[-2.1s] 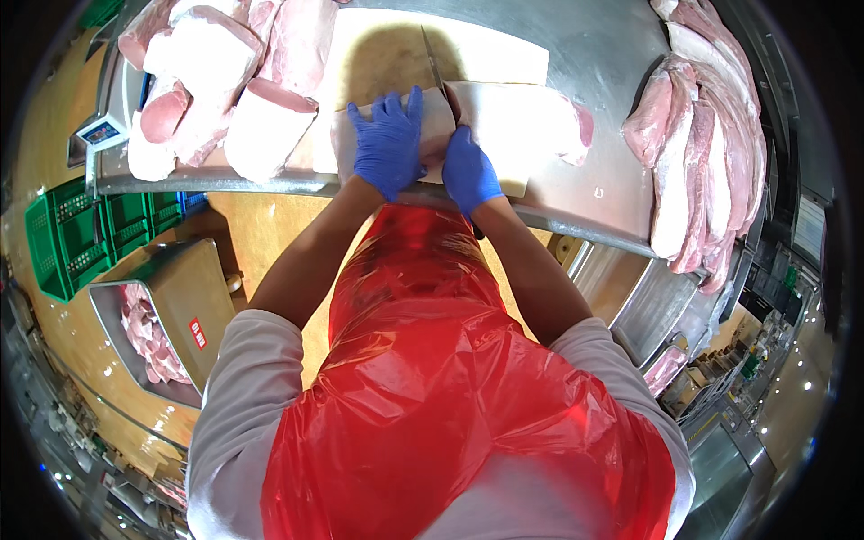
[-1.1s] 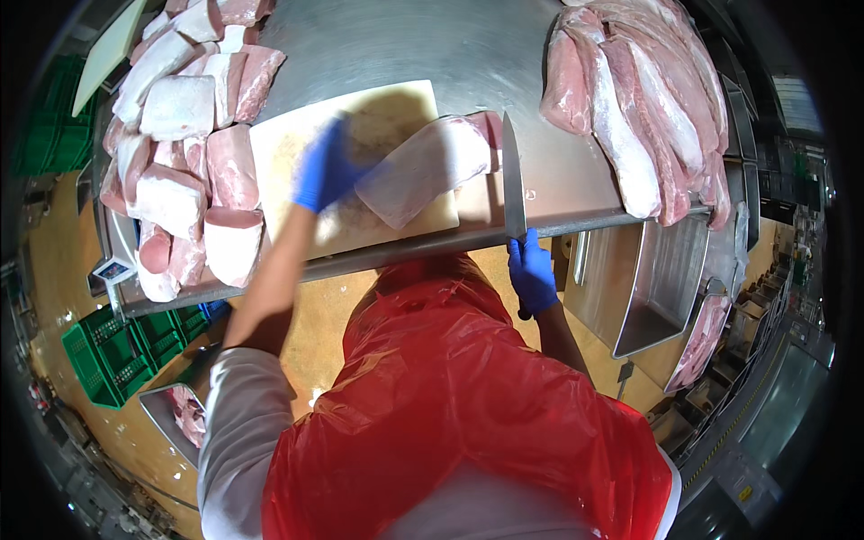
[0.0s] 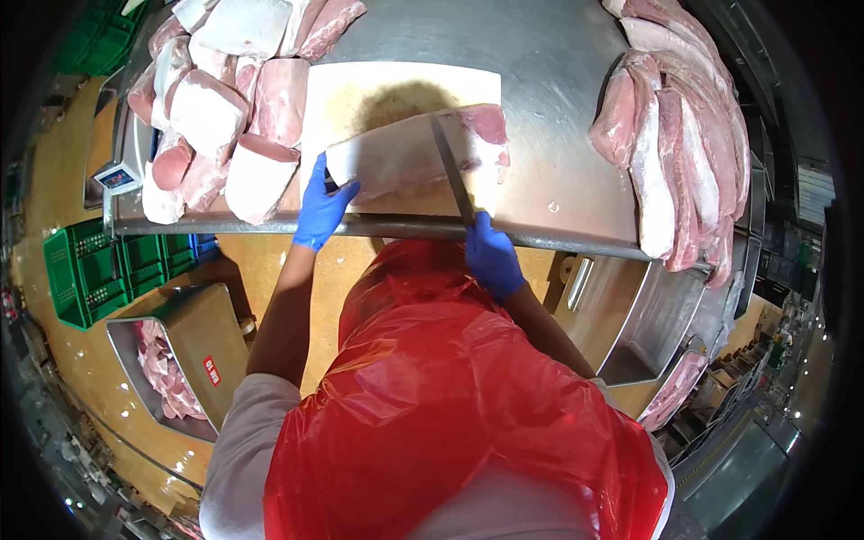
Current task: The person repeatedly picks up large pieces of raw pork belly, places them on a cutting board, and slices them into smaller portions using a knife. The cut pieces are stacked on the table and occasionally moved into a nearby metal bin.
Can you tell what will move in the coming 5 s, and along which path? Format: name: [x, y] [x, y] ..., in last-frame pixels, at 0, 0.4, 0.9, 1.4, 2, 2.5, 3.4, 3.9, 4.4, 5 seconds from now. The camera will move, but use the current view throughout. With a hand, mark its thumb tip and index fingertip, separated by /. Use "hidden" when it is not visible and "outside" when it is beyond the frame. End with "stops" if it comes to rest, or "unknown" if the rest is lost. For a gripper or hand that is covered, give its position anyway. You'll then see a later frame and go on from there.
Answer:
large knife with black handle: [455, 182] [441, 166] [441, 160] [444, 168] [438, 146] [511, 206] [537, 152] [432, 109] [563, 214] [636, 296]
thick pork loin section: [412, 151] [416, 151] [416, 151] [417, 150] [387, 151] [292, 111] [190, 49] stops
small pork end piece: hidden hidden hidden hidden [472, 142] [472, 142] [384, 153] [138, 373] hidden hidden
left hand: [355, 185]/[322, 153] [326, 181]/[320, 160] [321, 169]/[316, 149] [423, 181]/[410, 119] [409, 167]/[396, 115] [245, 108]/[272, 82] [386, 163]/[387, 141] [148, 387]/[138, 370] [371, 111]/[368, 99] [640, 137]/[664, 129]
right hand: [471, 233]/[477, 228] [453, 229]/[458, 216] [452, 220]/[457, 209] [461, 233]/[465, 222] [451, 200]/[458, 190] [513, 257]/[522, 252] [533, 189]/[538, 194] [453, 144]/[459, 143] [586, 201]/[588, 196] [618, 304]/[613, 307]

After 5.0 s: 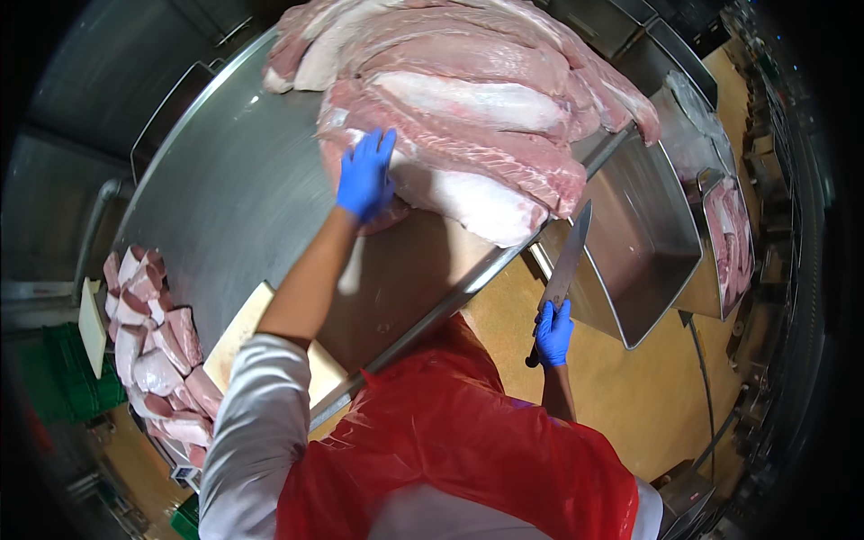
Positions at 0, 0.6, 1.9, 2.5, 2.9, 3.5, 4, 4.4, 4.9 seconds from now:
large knife with black handle: [563, 273] [587, 262] [321, 318] [302, 338] [294, 320] [228, 321] [301, 308] [281, 274] [268, 368]
long pork loin: [459, 146] [484, 150] [265, 346] [265, 340] [268, 340] [274, 335] [269, 368] [261, 381] [270, 363]
left hand: [386, 171]/[391, 133] [390, 132]/[410, 106] [243, 445]/[240, 439] [305, 410]/[265, 392] [295, 403]/[263, 387] [355, 371]/[331, 348] [290, 427]/[243, 420] [276, 446]/[239, 428] [273, 416]/[236, 399]
right hand: [547, 303]/[547, 307] [565, 282]/[560, 281] [339, 344]/[351, 345] [336, 360]/[334, 353] [319, 346]/[327, 342] [241, 321]/[245, 326] [314, 326]/[311, 320] [296, 295]/[300, 294] [308, 391]/[304, 384]

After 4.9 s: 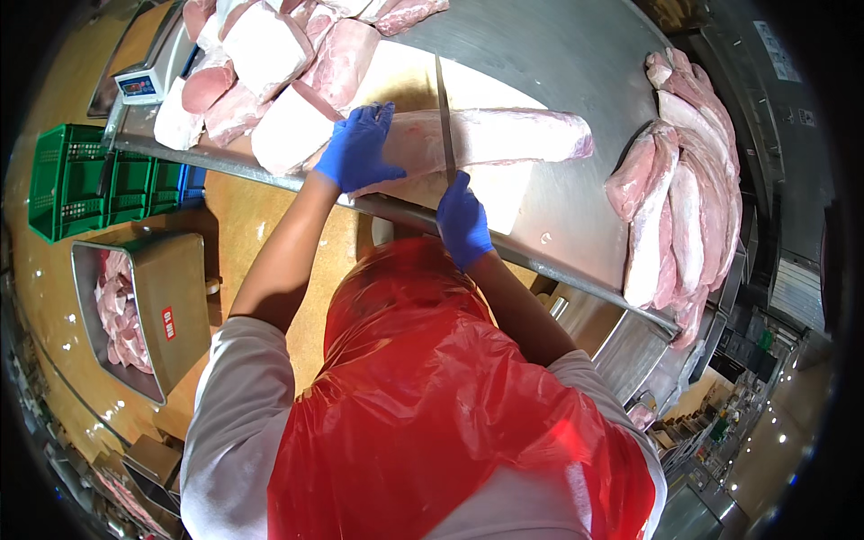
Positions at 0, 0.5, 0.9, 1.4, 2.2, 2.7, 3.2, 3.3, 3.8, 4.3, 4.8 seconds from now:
large knife with black handle: [447, 135] [449, 160] [437, 126] [525, 220] [553, 242] [552, 181] [503, 193] [502, 191] [493, 131] [515, 237] [548, 199]
long pork loin: [466, 139] [465, 139] [510, 136] [510, 136] [510, 136] [514, 130] [499, 161] [499, 164] [493, 153] [402, 122] hidden
fat-covered pork portion: hidden hidden [391, 146] [355, 58] outside outside stops
left hand: [398, 167]/[388, 106] [418, 175]/[405, 104] [413, 171]/[405, 107] [338, 25]/[357, 22] outside [491, 156]/[504, 100] [436, 184]/[433, 111] [438, 185]/[433, 111] [466, 186]/[466, 125] [407, 106]/[403, 95] outside
right hand: [450, 196]/[454, 188] [453, 225]/[460, 213] [443, 180]/[446, 176] [516, 266]/[521, 267] [536, 278]/[540, 277] [544, 220]/[551, 216] [510, 249]/[515, 249] [509, 247]/[514, 247] [502, 191]/[502, 183] [530, 288]/[536, 276] [537, 242]/[543, 243]

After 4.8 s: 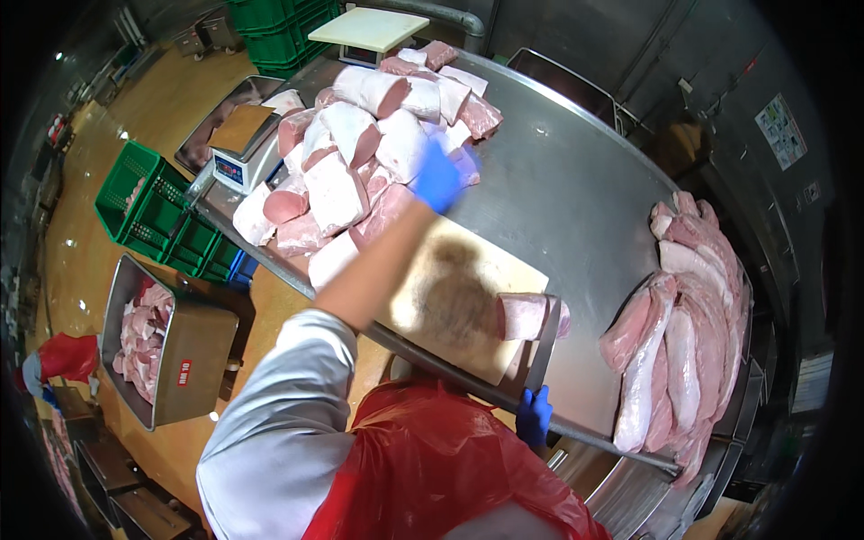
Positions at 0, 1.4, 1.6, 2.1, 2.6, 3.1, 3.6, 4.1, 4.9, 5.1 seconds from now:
large knife with black handle: [541, 354] [561, 382] [571, 415] [599, 454] [606, 491] [603, 495] [610, 419] [536, 338] [453, 297] [448, 273]
long fat-covered pork loin: [641, 364] [641, 364] [641, 364] [641, 364] [645, 379] [638, 354] [496, 302] [472, 297] [463, 298] [461, 296]
left hand: [473, 182]/[460, 154] [504, 254]/[507, 236] [516, 306]/[524, 294] [597, 349]/[598, 333] [642, 361]/[641, 369] [622, 339]/[624, 343] [515, 304]/[512, 292] [415, 298]/[435, 244] [389, 326]/[375, 274] [410, 324]/[407, 266]
right hand: [527, 391]/[533, 392] [538, 413]/[539, 415] [547, 436]/[549, 435] [578, 459]/[574, 462] [592, 490]/[586, 492] [586, 496]/[582, 497] [587, 431]/[585, 431] [516, 360]/[515, 363] [454, 347]/[457, 343] [447, 325]/[454, 318]

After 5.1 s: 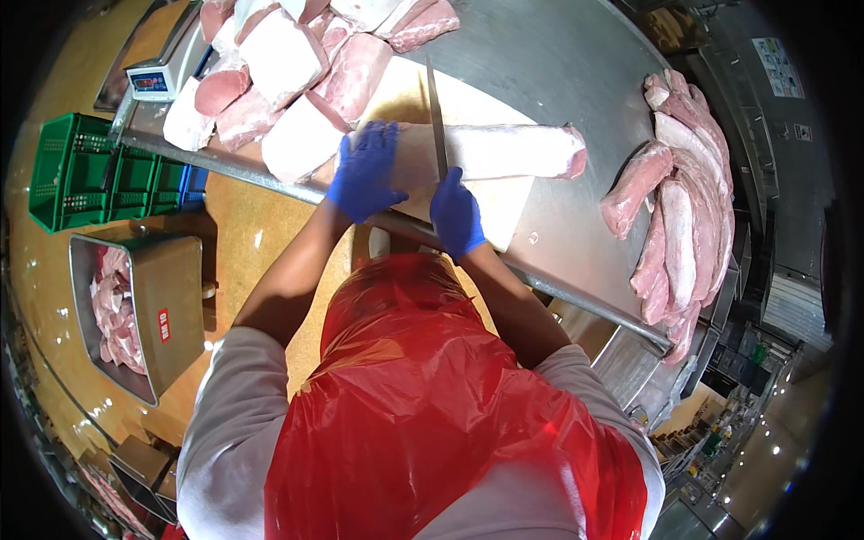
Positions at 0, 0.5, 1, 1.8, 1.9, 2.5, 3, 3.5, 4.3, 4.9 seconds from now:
large knife with black handle: [437, 128] [438, 166] [457, 235] [522, 191] [518, 173] [519, 237] [553, 230] [572, 280] [604, 298] [613, 325]
long fat-covered pork loin: [462, 153] [457, 154] [511, 151] [520, 151] [519, 151] [550, 157] [531, 148] [521, 106] [489, 1] [489, 1]
pink pork portion: hidden hidden [391, 139] [558, 70] stops
oblong pork portion: hidden hidden hidden hidden hidden [406, 142] outside stops
short pink pork loin: [635, 188] [635, 188] [635, 188] [635, 188] [635, 188] [635, 188] [635, 188] [635, 188] [635, 188] [625, 166]
left hand: [400, 192]/[389, 123] [404, 182]/[409, 122] [398, 157]/[394, 99] [485, 187]/[487, 122] [481, 183]/[485, 124] [471, 131]/[464, 108] [525, 140]/[530, 105] [529, 92]/[533, 99] [591, 174]/[586, 144] [615, 182]/[608, 149]
right hand: [442, 188]/[450, 180] [446, 219]/[448, 214] [484, 289]/[490, 283] [532, 243]/[535, 233] [524, 210]/[527, 198] [532, 289]/[536, 277] [540, 272]/[545, 276] [548, 303]/[548, 306] [586, 314]/[583, 318] [597, 338]/[595, 341]

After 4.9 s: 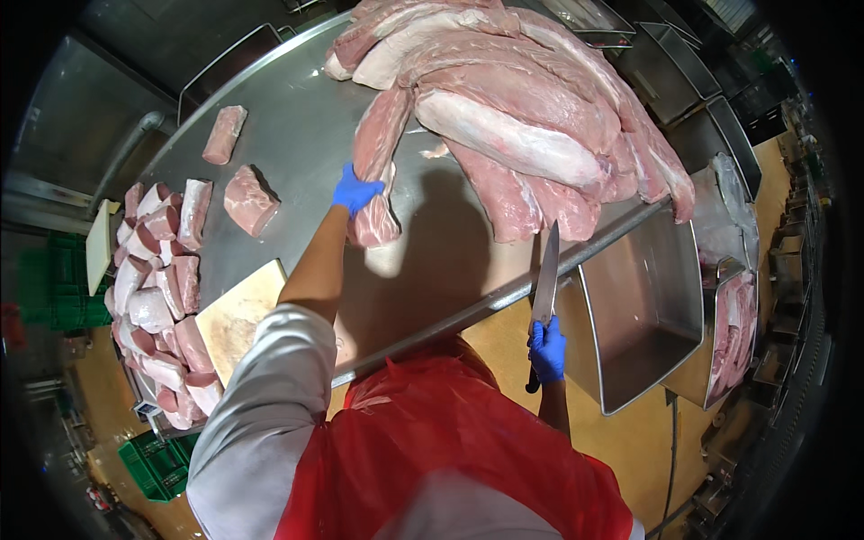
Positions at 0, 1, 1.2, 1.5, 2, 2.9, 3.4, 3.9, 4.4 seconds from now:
large knife with black handle: [545, 290] [342, 332] [301, 337] [276, 329] [271, 332] [261, 305] [349, 360] [371, 323] [440, 339]
short pink pork loin: [377, 165] [251, 337] [251, 337] [251, 337] [251, 337] [271, 317] [198, 296] [188, 252] [188, 252]
pork loin end piece: hidden hidden hidden hidden hidden hidden [295, 293] [291, 288] [202, 268]
left hand: [385, 188]/[362, 167] [192, 380]/[204, 375] [206, 370]/[213, 364] [224, 362]/[227, 353] [222, 360]/[214, 348] [274, 342]/[247, 316] [177, 288]/[184, 281] [302, 301]/[275, 269] [185, 273]/[193, 259]
right hand: [536, 323]/[538, 326] [366, 366]/[369, 359] [334, 369]/[335, 364] [308, 361]/[308, 354] [301, 366]/[304, 359] [290, 337]/[289, 329] [380, 392]/[384, 384] [388, 365]/[396, 362] [449, 375]/[456, 371]

